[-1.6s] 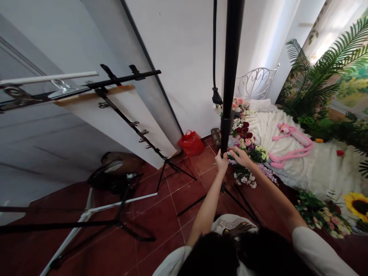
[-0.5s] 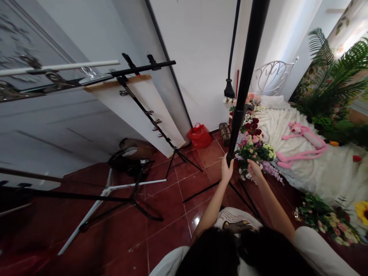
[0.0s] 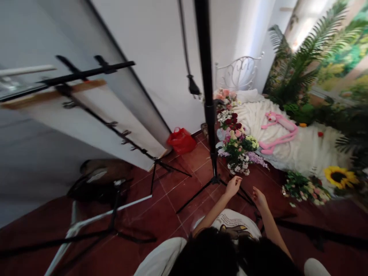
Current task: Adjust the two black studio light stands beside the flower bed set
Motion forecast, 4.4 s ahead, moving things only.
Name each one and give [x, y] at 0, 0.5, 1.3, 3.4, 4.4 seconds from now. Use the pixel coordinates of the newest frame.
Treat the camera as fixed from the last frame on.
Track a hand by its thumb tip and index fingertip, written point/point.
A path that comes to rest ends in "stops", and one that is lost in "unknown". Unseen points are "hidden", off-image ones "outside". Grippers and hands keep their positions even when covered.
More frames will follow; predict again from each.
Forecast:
black light stand with cylindrical LED head: [319, 234] [319, 234] outside [348, 242] [336, 239]
left hand: [240, 181]/[242, 180] [315, 234]/[316, 226] [346, 247]/[335, 243] [338, 253]/[335, 249] [224, 164]/[222, 164]
right hand: [253, 189]/[254, 188] [303, 243]/[301, 241] [324, 248]/[323, 250] [322, 248]/[323, 253] [249, 174]/[247, 175]

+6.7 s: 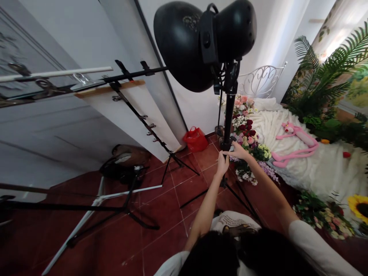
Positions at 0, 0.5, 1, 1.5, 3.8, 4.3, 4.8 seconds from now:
black light stand with dome reflector lamp: [229, 115] [230, 117] [230, 118] [229, 123] [280, 187] stops
left hand: [228, 154]/[226, 151] [229, 154]/[227, 152] [230, 155]/[227, 151] [228, 159]/[224, 155] outside outside outside
right hand: [225, 153]/[227, 145] [233, 151]/[234, 148] [231, 148]/[234, 146] [248, 177]/[247, 176] outside outside outside

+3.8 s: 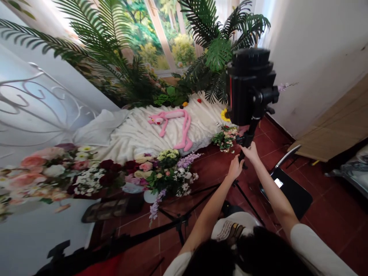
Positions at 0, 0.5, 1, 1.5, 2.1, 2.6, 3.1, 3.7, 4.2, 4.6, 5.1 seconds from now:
black light stand with dome reflector lamp: [112, 244] [112, 244] [112, 244] [112, 244] [112, 244] [112, 244] hidden outside hidden hidden outside
black light stand with cylindrical LED head: [249, 138] [248, 136] [248, 136] [248, 136] [242, 160] stops
left hand: [243, 161]/[241, 156] [242, 160]/[241, 155] [243, 160]/[241, 156] [243, 161]/[241, 156] [153, 200]/[162, 194] [102, 273]/[102, 267] [99, 257]/[97, 251] [100, 256]/[98, 249] [109, 247]/[92, 253] [93, 245]/[102, 241] [92, 246]/[101, 245]
right hand: [237, 145]/[238, 143] [241, 141]/[243, 138] [247, 168]/[248, 166] [244, 173]/[246, 170] [186, 184]/[184, 182] [111, 228]/[117, 232] [85, 237]/[89, 233] [109, 248]/[96, 251] outside outside [94, 242]/[100, 237]

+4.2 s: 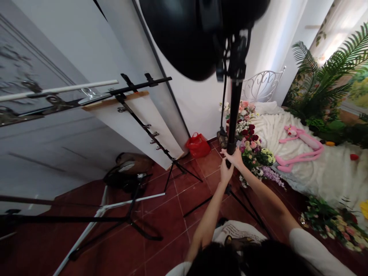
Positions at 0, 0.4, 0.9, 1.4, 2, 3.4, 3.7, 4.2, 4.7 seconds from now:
black light stand with dome reflector lamp: [233, 115] [232, 124] [231, 125] [232, 129] [245, 177] stops
left hand: [233, 163]/[230, 156] [232, 155]/[233, 157] [232, 155]/[231, 158] [234, 155]/[232, 156] [250, 200]/[250, 197] outside outside outside outside
right hand: [222, 146]/[222, 147] [227, 146]/[225, 142] [234, 155]/[234, 155] [235, 152]/[235, 157] [274, 214]/[273, 216] outside outside outside outside

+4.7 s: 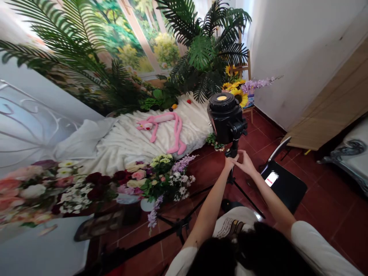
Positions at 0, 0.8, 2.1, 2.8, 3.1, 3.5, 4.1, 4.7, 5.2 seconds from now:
black light stand with dome reflector lamp: [121, 255] [121, 255] outside outside outside outside outside outside outside
left hand: [240, 154]/[237, 152] [236, 159]/[234, 156] [74, 267]/[82, 265] [78, 264]/[92, 259] [78, 263]/[91, 263] [95, 259]/outside [83, 272]/[79, 270] [80, 274]/[76, 272] [126, 262]/[114, 269]
right hand: [234, 160]/[237, 153] [233, 168]/[234, 167] [90, 259]/[98, 250] [67, 275]/outside unknown

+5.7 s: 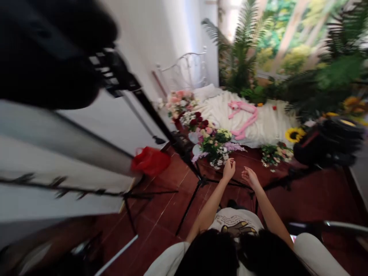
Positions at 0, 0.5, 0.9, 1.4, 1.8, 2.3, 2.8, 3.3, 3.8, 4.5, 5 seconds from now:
black light stand with dome reflector lamp: [158, 123] [158, 123] [158, 123] [158, 123] [158, 123] [158, 123] [158, 123] [158, 123] [158, 123] [158, 123] [168, 121]
black light stand with cylindrical LED head: [290, 178] [300, 174] [301, 174] [302, 174] [305, 171] [341, 155] [331, 158] [328, 159] [335, 160] [335, 160] hidden
left hand: [234, 163]/[234, 160] [299, 184]/[297, 180] [301, 184]/[298, 184] [299, 185]/[297, 184] [294, 184]/[295, 180] [294, 180]/[294, 178] [293, 181]/[294, 178] [293, 181]/[294, 178] [242, 161]/[244, 165] [187, 172]/[193, 171] [184, 157]/[181, 154]
right hand: [244, 169]/[245, 168] [295, 196]/[290, 194] [292, 187]/[291, 190] [294, 187]/[299, 183] [295, 178]/[297, 174] [330, 158]/[332, 154] [300, 190]/[296, 191] [290, 191]/[294, 196] [273, 172]/[275, 176] [210, 159]/[213, 161] [187, 148]/[190, 150]

